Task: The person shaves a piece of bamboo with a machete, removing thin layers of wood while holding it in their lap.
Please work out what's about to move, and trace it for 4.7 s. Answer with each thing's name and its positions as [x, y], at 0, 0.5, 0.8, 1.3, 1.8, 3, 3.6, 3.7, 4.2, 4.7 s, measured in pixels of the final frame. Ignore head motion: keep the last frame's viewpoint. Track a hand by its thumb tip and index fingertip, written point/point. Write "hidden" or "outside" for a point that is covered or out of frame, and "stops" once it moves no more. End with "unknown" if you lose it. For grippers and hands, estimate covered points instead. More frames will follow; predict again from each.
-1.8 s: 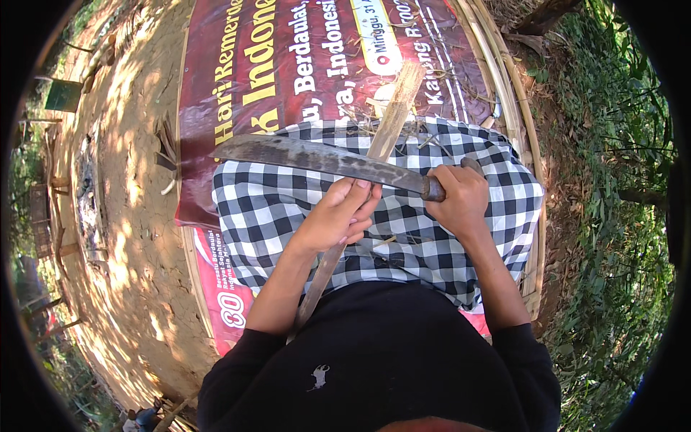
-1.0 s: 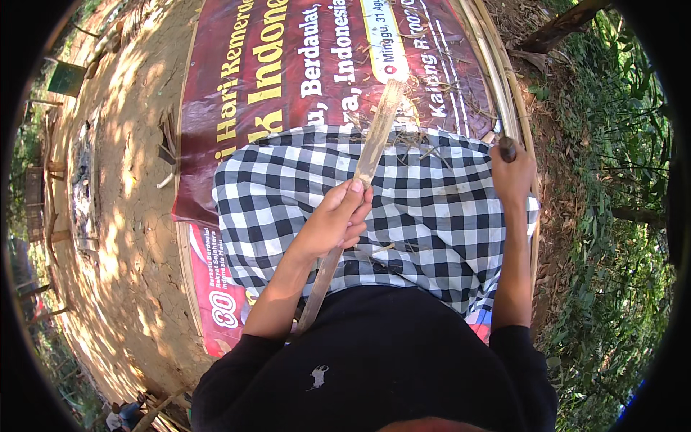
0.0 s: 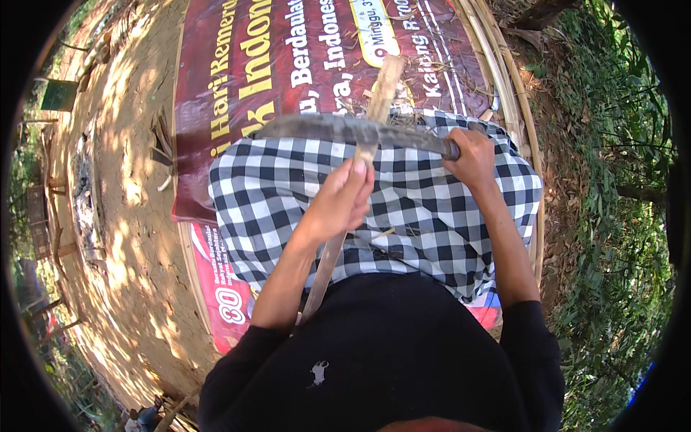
bamboo strip: [362, 160] [351, 161] [352, 157] [354, 163] [346, 161] [357, 182] [364, 157] [359, 167] [361, 180] [329, 154]
machete: [367, 133] [421, 68] [412, 71] [336, 144] [333, 144] [325, 168] [362, 139] [351, 153] [354, 165] [537, 88]
left hand: [359, 163]/[367, 186] [351, 162]/[362, 186] [348, 159]/[361, 184] [355, 155]/[368, 176] [343, 157]/[361, 173] [359, 171]/[372, 193] [359, 158]/[372, 185] [359, 159]/[371, 185] [366, 169]/[373, 193] [331, 153]/[344, 179]
right hand: [444, 155]/[449, 146] [459, 129]/[469, 125] [452, 144]/[459, 148] [414, 181]/[424, 173] [399, 188]/[415, 176] [414, 176]/[415, 163] [449, 162]/[455, 162] [443, 172]/[449, 171] [444, 179]/[448, 167] [535, 120]/[542, 128]

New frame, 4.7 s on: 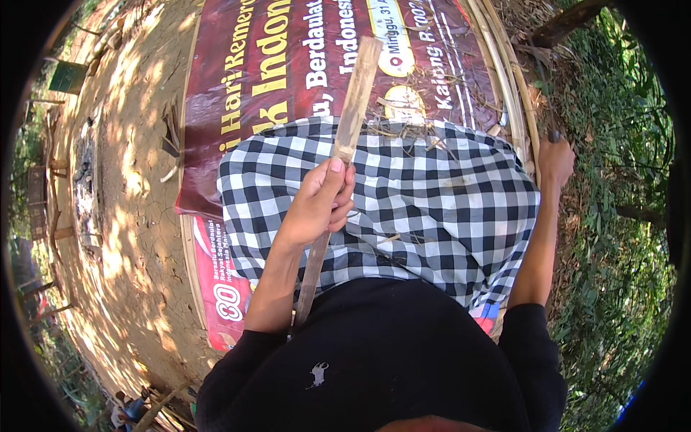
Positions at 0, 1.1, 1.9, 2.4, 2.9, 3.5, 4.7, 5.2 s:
bamboo strip: [342, 156] [373, 170] [378, 164] [380, 161] [394, 153] [352, 159] [364, 150] [370, 155]
machete: [543, 103] [352, 152] [386, 149] [361, 146] [405, 135] [506, 73] [406, 110] [482, 83]
left hand: [345, 156]/[356, 181] [373, 162]/[382, 185] [374, 157]/[383, 182] [379, 154]/[388, 181] [393, 155]/[398, 180] [349, 160]/[358, 185] [365, 155]/[371, 178] [374, 160]/[381, 181]
right hand: [540, 134]/[546, 141] [441, 176]/[443, 167] [461, 159]/[465, 147] [453, 169]/[457, 156] [476, 155]/[483, 146] [527, 127]/[534, 134] [472, 144]/[479, 139] [490, 130]/[497, 135]

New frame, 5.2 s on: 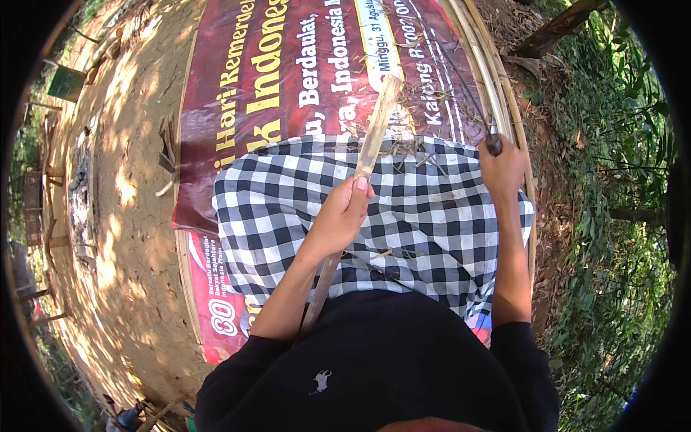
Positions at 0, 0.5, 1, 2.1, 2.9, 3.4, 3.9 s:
bamboo strip: [363, 173] [368, 181] [374, 181] [371, 175] [365, 170] [359, 168] [371, 180]
machete: [473, 99] [341, 164] [344, 165] [348, 158] [369, 147] [445, 92] [344, 157]
left hand: [367, 178]/[373, 198] [372, 181]/[377, 193] [373, 171]/[377, 184] [374, 175]/[382, 191] [367, 176]/[372, 190] [360, 175]/[369, 190] [373, 184]/[377, 196]
right hand: [480, 145]/[488, 150] [427, 187]/[431, 181] [430, 174]/[436, 170] [429, 183]/[433, 178] [442, 163]/[448, 159] [469, 144]/[475, 148] [426, 184]/[432, 178]

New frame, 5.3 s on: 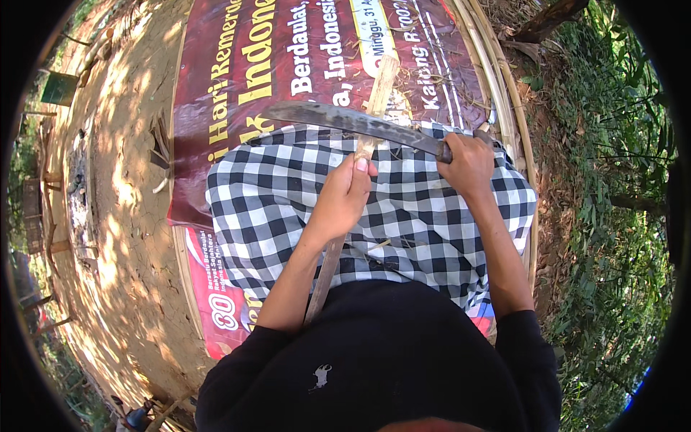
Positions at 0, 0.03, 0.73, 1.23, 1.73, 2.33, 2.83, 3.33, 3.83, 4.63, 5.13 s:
bamboo strip: [364, 153] [365, 155] [373, 176] [370, 170] [357, 162] [391, 160] [385, 166] [385, 169] [363, 166] [372, 179] [363, 177]
machete: [373, 126] [361, 130] [338, 162] [341, 139] [442, 106] [410, 115] [353, 145] [352, 153] [378, 121] [345, 162] [354, 160]
left hand: [367, 162]/[375, 177] [366, 160]/[375, 176] [375, 176]/[382, 191] [372, 178]/[376, 191] [355, 166]/[376, 165] [401, 160]/[412, 171] [394, 170]/[393, 186] [393, 167]/[392, 183] [369, 169]/[377, 188] [378, 171]/[383, 193] [368, 176]/[373, 196]
right hand: [442, 157]/[445, 148] [439, 160]/[441, 152] [420, 168]/[429, 162] [427, 158]/[433, 152] [470, 151]/[476, 155] [483, 161]/[491, 164] [444, 169]/[448, 156] [438, 162]/[446, 159] [452, 163]/[460, 163] [434, 169]/[438, 162] [441, 173]/[444, 162]

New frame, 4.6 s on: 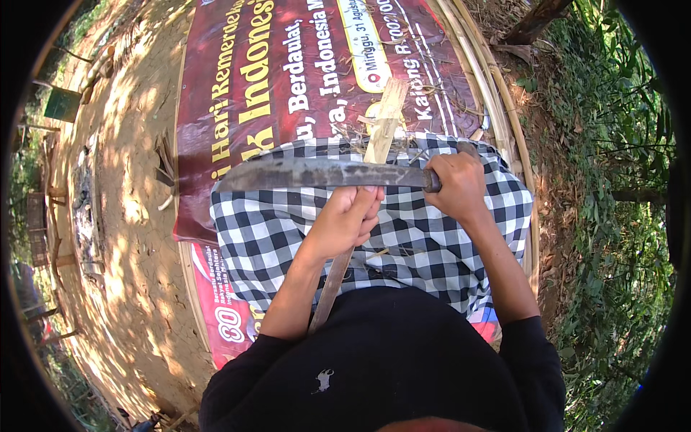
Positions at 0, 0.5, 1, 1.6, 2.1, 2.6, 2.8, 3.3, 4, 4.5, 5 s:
bamboo strip: [368, 189] [360, 188] [372, 191] [373, 190] [368, 187] [377, 182] [375, 190] [356, 187] [382, 180] [367, 177] [355, 185]
machete: [343, 174] [352, 172] [373, 149] [365, 175] [378, 132] [374, 145] [378, 148] [475, 83] [387, 141] [414, 122] [488, 99]
left hand: [373, 181]/[379, 202] [364, 186]/[370, 205] [379, 197]/[382, 209] [378, 194]/[381, 211] [373, 189]/[383, 200] [382, 189]/[385, 197] [378, 196]/[381, 205] [361, 197]/[370, 201] [386, 186]/[386, 198] [371, 181]/[373, 195] [359, 187]/[368, 199]
right hand: [430, 178]/[434, 170] [437, 180]/[439, 170] [452, 162]/[456, 154] [443, 177]/[449, 172] [451, 164]/[460, 164] [447, 164]/[452, 157] [452, 162]/[459, 161] [486, 137]/[492, 142] [454, 151]/[460, 145] [472, 151]/[480, 150] [497, 141]/[501, 147]

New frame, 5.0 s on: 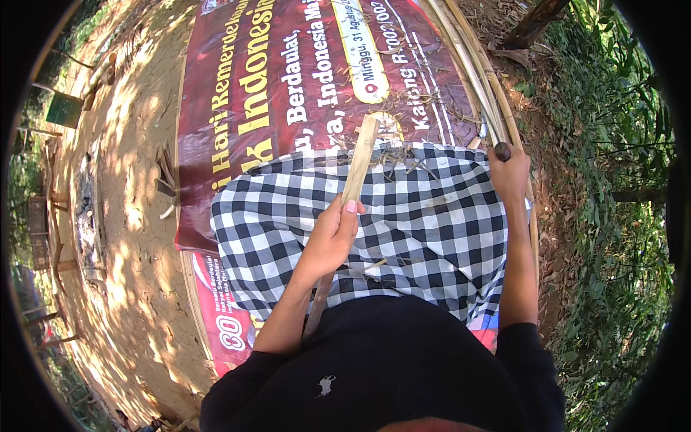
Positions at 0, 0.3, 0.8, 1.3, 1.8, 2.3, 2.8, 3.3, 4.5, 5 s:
bamboo strip: [350, 198] [355, 204] [364, 204] [340, 218] [358, 199] [367, 201] [358, 201] [376, 203] [354, 196] [401, 204]
machete: [482, 106] [358, 166] [364, 158] [461, 98] [360, 159] [364, 153] [405, 128] [382, 145] [419, 107] [489, 106]
left hand: [354, 199]/[363, 211] [353, 196]/[369, 216] [362, 205]/[374, 226] [338, 214]/[352, 236] [357, 199]/[369, 222] [365, 208]/[374, 229] [361, 205]/[370, 225] [376, 208]/[384, 228] [352, 184]/[371, 203] [403, 194]/[403, 215]
right hand: [492, 148]/[496, 154] [434, 184]/[441, 179] [441, 180]/[445, 171] [495, 149]/[501, 150] [441, 177]/[446, 170] [442, 184]/[447, 175] [461, 170]/[469, 171] [453, 184]/[461, 186] [459, 166]/[467, 176] [493, 172]/[499, 197]

